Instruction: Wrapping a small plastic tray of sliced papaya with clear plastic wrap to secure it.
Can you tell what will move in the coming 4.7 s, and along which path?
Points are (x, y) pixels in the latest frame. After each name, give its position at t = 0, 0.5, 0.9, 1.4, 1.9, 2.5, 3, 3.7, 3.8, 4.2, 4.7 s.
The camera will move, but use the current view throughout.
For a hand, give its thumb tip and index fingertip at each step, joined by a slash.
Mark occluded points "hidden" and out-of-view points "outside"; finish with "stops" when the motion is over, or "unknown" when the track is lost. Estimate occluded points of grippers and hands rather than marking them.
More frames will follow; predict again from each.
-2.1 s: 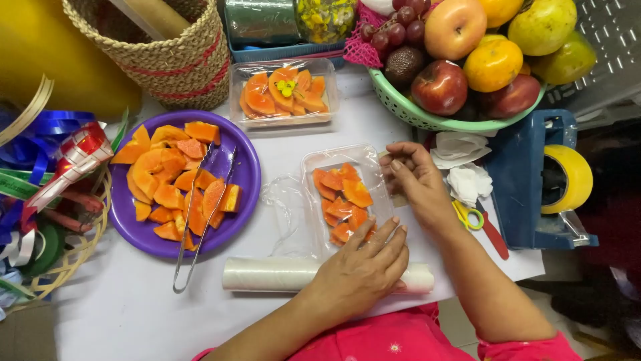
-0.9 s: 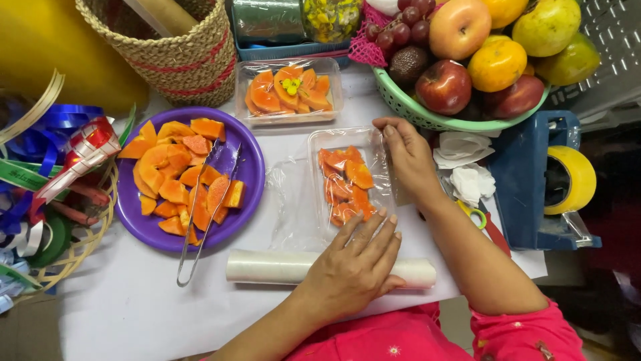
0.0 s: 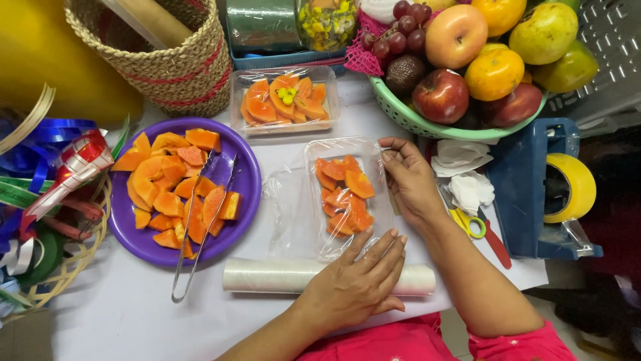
strip of clear adhesive tape: hidden hidden hidden hidden hidden (574, 232) (593, 222) (589, 240) (590, 243) (588, 241) (584, 244)
left hand: (407, 307)/(403, 254) (406, 309)/(403, 258) (418, 324)/(409, 266) (397, 253)/(401, 219) (383, 246)/(398, 229) stops
right hand: (383, 154)/(382, 143) (384, 153)/(382, 143) (395, 164)/(390, 149) (398, 211)/(386, 193) (565, 218)/(555, 212) (591, 235)/(580, 236) (609, 228)/(606, 231) (601, 251)/(604, 251) (603, 255)/(605, 254) (597, 256)/(592, 258) (583, 257)/(583, 261)

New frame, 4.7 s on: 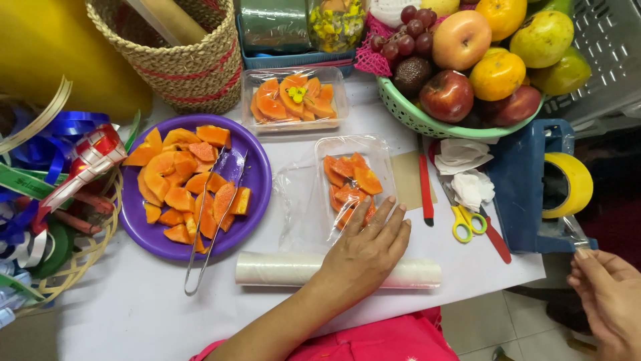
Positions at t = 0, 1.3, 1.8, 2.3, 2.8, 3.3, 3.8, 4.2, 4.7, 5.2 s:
strip of clear adhesive tape: (578, 240) (416, 184) (400, 168) (387, 154) (383, 156) (379, 156) (375, 160) hidden hidden hidden
right hand: (577, 252)/(577, 255) (417, 180)/(418, 178) (404, 169)/(403, 143) (389, 155)/(391, 145) (382, 157)/(384, 147) (377, 155)/(381, 150) (379, 164)/(372, 160) (388, 171)/(375, 157) (451, 172)/(442, 158) (629, 237)/(614, 235)

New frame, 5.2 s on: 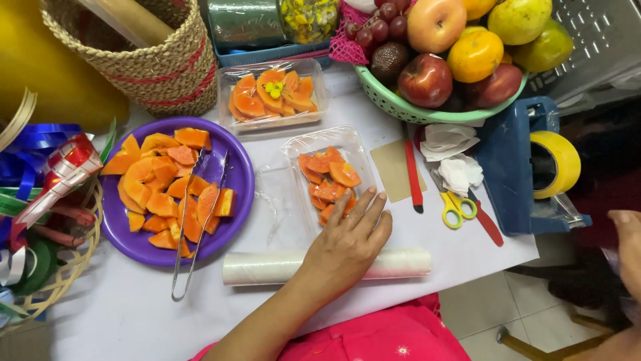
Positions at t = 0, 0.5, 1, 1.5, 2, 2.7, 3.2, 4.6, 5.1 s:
strip of clear adhesive tape: hidden (574, 213) (568, 203) (569, 203) (581, 196) (581, 209) (576, 211) stops
right hand: (624, 213)/(609, 211) (589, 217)/(583, 220) (577, 209)/(570, 206) (580, 209)/(578, 205) (599, 200)/(598, 201) (594, 217)/(594, 215) (588, 224)/(593, 219) (586, 226)/(604, 223) (576, 224)/(610, 216)

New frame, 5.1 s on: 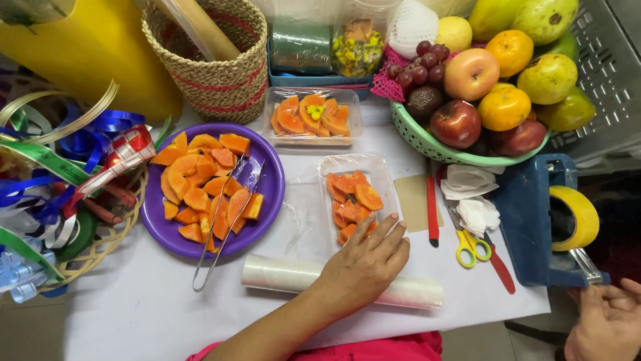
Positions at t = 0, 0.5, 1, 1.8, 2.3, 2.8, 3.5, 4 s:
strip of clear adhesive tape: (590, 272) (592, 271) (593, 272) (596, 272) (597, 272) (598, 272) (600, 271) (603, 275)
right hand: (590, 283)/(625, 280) (595, 286)/(622, 281) (596, 286)/(619, 283) (597, 287)/(615, 284) (601, 285)/(615, 284) (601, 281)/(602, 285) (602, 279)/(599, 285) (607, 282)/(600, 280)

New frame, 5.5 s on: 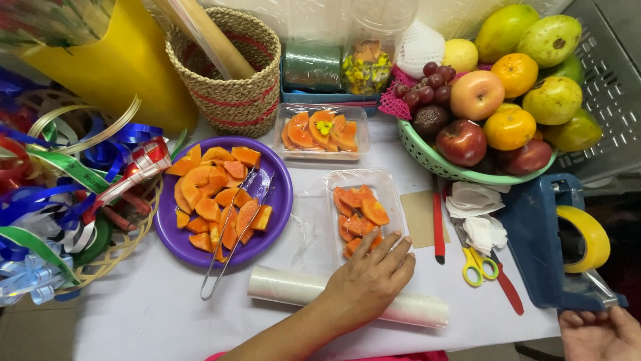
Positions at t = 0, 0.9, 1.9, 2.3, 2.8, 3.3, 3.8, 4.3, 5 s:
strip of clear adhesive tape: (608, 298) (604, 302) (432, 225) (406, 233) (397, 232) (395, 230) (397, 231) (394, 230) hidden
right hand: (613, 304)/(610, 316) (593, 312)/(594, 322) (438, 225)/(440, 222) (410, 230)/(411, 226) (398, 232)/(401, 227) (397, 230)/(397, 223) (397, 230)/(398, 207) (403, 233)/(395, 224) (408, 218)/(407, 182)

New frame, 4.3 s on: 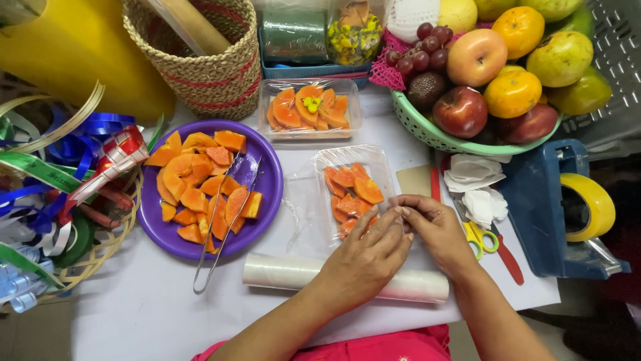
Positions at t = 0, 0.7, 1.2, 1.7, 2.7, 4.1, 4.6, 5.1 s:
left hand: (398, 248)/(408, 236) (404, 250)/(406, 231) (421, 268)/(418, 234) (371, 265)/(373, 239) (357, 240)/(315, 189) (343, 229)/(314, 206) (336, 181)/(299, 153) (345, 186)/(307, 158)
right hand: (401, 211)/(393, 202) (406, 196)/(404, 157) (417, 192)/(416, 157) (423, 246)/(414, 233) (405, 244)/(404, 240) (365, 166)/(359, 137) (376, 159)/(366, 133) (380, 153)/(367, 134)

